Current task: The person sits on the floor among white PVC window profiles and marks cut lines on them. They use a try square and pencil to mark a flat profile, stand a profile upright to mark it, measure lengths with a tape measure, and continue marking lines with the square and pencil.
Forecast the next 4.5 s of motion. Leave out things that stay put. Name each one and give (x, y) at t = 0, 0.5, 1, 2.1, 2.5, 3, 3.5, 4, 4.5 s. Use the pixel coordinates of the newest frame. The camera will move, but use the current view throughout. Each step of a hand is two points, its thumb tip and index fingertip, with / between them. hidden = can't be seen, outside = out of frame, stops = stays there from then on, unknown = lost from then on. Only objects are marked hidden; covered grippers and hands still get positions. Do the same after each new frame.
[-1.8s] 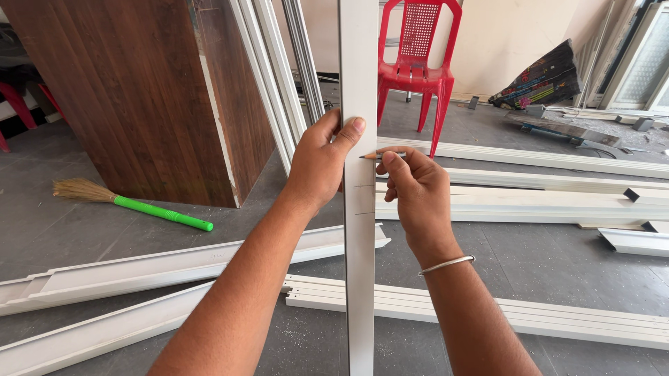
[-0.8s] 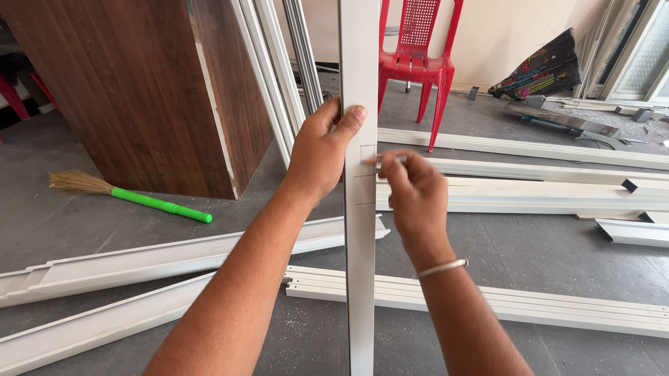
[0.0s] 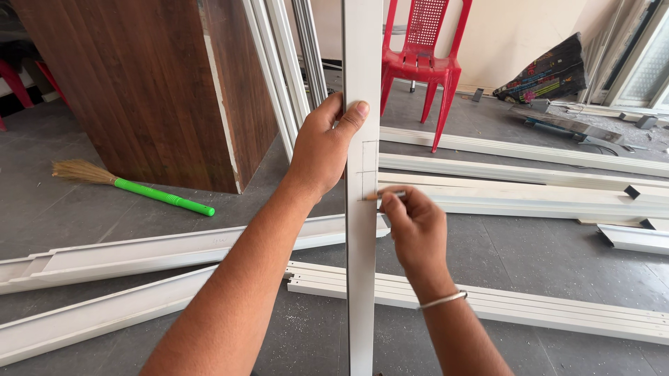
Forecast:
single white PVC profile: (363, 178) (272, 185) (168, 207) (159, 213) (156, 219) (158, 222) (155, 223) (149, 263) outside
pencil: (385, 195) (324, 197) (234, 234) (233, 238) (249, 262) (246, 264) (246, 264) hidden hidden
left hand: (367, 100)/(369, 108) (244, 133)/(271, 143) (128, 183)/(174, 172) (118, 192)/(169, 177) (109, 196)/(160, 178) (104, 194)/(155, 172) (100, 199)/(153, 177) outside/(17, 180) outside
right hand: (387, 193)/(380, 195) (327, 203)/(329, 194) (230, 238)/(227, 225) (229, 238)/(224, 227) (246, 262)/(238, 252) (244, 264)/(237, 256) (242, 263)/(236, 254) (318, 288)/(311, 281) (235, 350)/(241, 331)

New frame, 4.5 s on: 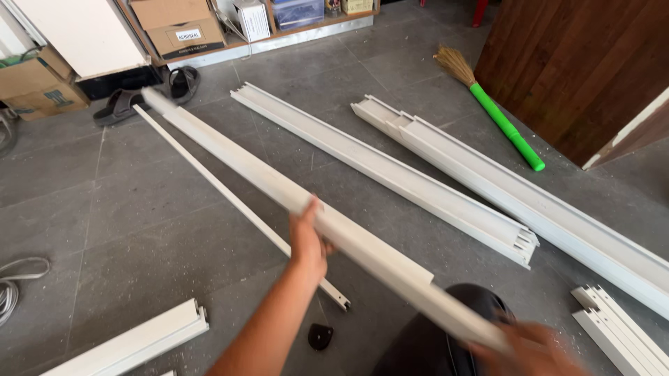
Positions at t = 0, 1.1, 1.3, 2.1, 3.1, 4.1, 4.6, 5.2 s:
single white PVC profile: (332, 225) hidden hidden hidden hidden hidden (276, 285) (276, 285)
pair of white PVC profiles: (622, 339) (622, 339) (622, 339) outside outside outside outside outside
right hand: (485, 320)/(499, 309) outside outside outside outside outside outside outside

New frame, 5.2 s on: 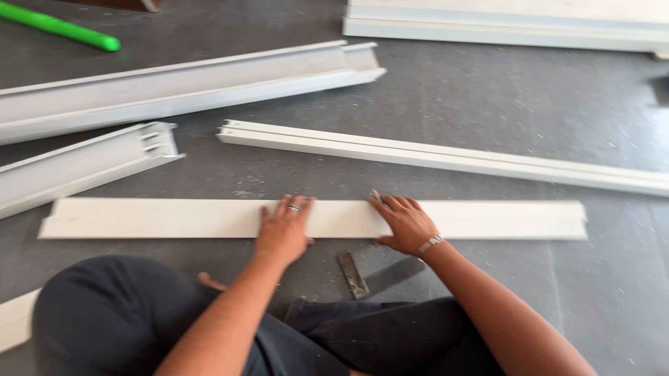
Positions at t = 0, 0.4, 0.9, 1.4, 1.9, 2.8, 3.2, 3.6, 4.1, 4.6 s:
pencil: (376, 195) (453, 203) (550, 213) (547, 217) hidden hidden (339, 183) (301, 175) (327, 197) (356, 196)
pair of white PVC profiles: (329, 218) (316, 220) (316, 222) (318, 224) (320, 222) (287, 220) stops
red and black tape measure: hidden hidden hidden hidden hidden outside outside (279, 203) (334, 225) (363, 210)
left hand: (313, 244)/(310, 197) (271, 247)/(272, 200) (264, 252)/(264, 201) (265, 254)/(262, 205) (267, 253)/(264, 205) outside outside/(42, 371) (275, 194)/(280, 182) (267, 204)/(269, 207) (91, 211)/(103, 216)
right hand: (371, 246)/(370, 198) (529, 200)/(541, 188) (541, 210)/(547, 200) (542, 215)/(546, 207) (548, 212)/(549, 206) (363, 170)/(361, 161) (331, 203)/(327, 189) (269, 220)/(277, 177) (335, 242)/(327, 219) (348, 217)/(362, 214)

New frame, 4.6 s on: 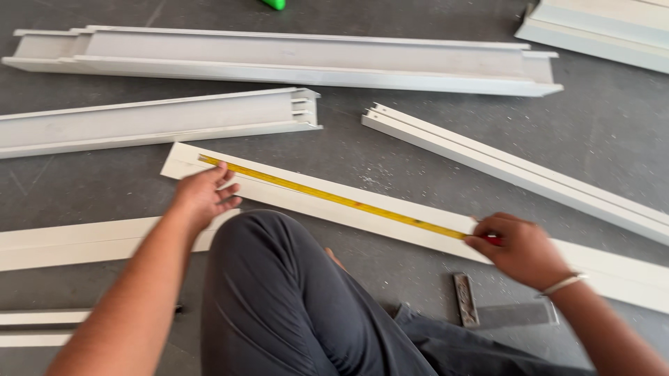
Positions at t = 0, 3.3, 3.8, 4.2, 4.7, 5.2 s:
pencil: (478, 220) outside outside outside outside (620, 271)
red and black tape measure: (491, 240) outside outside outside outside (623, 294)
right hand: (464, 240)/(477, 240) outside outside outside (622, 285)/(649, 284) (587, 282)/(605, 282)

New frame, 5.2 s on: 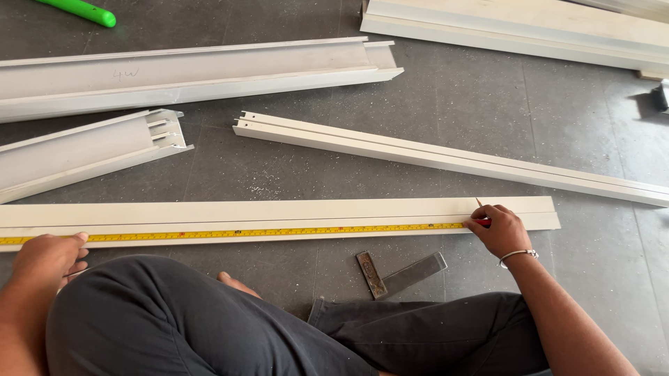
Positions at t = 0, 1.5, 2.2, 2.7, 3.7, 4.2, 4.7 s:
pencil: (481, 205) (395, 209) (405, 195) (338, 216) (333, 223) (333, 224) (341, 212)
red and black tape measure: (482, 222) (405, 226) stops
left hand: (88, 232)/(82, 243) (108, 219)/(80, 227) (385, 268)/(377, 229) (390, 275)/(378, 237) (389, 271)/(373, 237) (389, 269)/(372, 238) (390, 276)/(377, 233)
right hand: (462, 221)/(474, 217) (393, 226)/(396, 225) (393, 214)/(395, 206) (335, 219)/(335, 214) (330, 228)/(326, 222) (329, 227)/(326, 222) (335, 213)/(333, 209)

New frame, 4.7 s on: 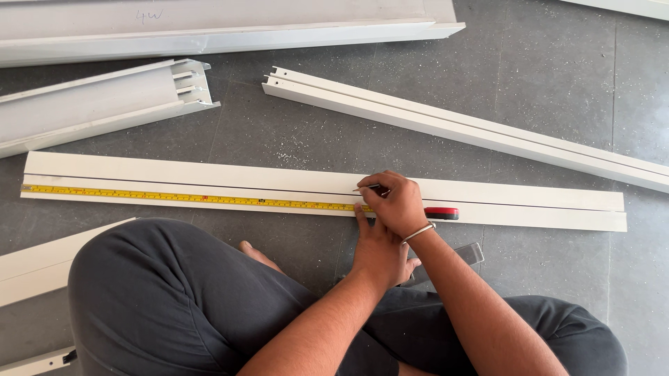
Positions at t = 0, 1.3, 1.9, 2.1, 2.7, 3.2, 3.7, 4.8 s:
red and black tape measure: (441, 213) (436, 214) (438, 214) (438, 214) (440, 213) (439, 214) (434, 213) (347, 256)
left hand: (418, 262)/(408, 216) (413, 264)/(401, 219) (415, 263)/(400, 222) (415, 263)/(398, 225) (416, 264)/(399, 225) (416, 263)/(401, 220) (412, 259)/(405, 211) (348, 219)/(355, 227)
right hand: (365, 190)/(363, 185) (364, 191)/(360, 187) (359, 202)/(356, 196) (361, 203)/(357, 197) (361, 203)/(358, 197) (364, 193)/(361, 188) (414, 209)/(411, 204) (375, 242)/(371, 220)

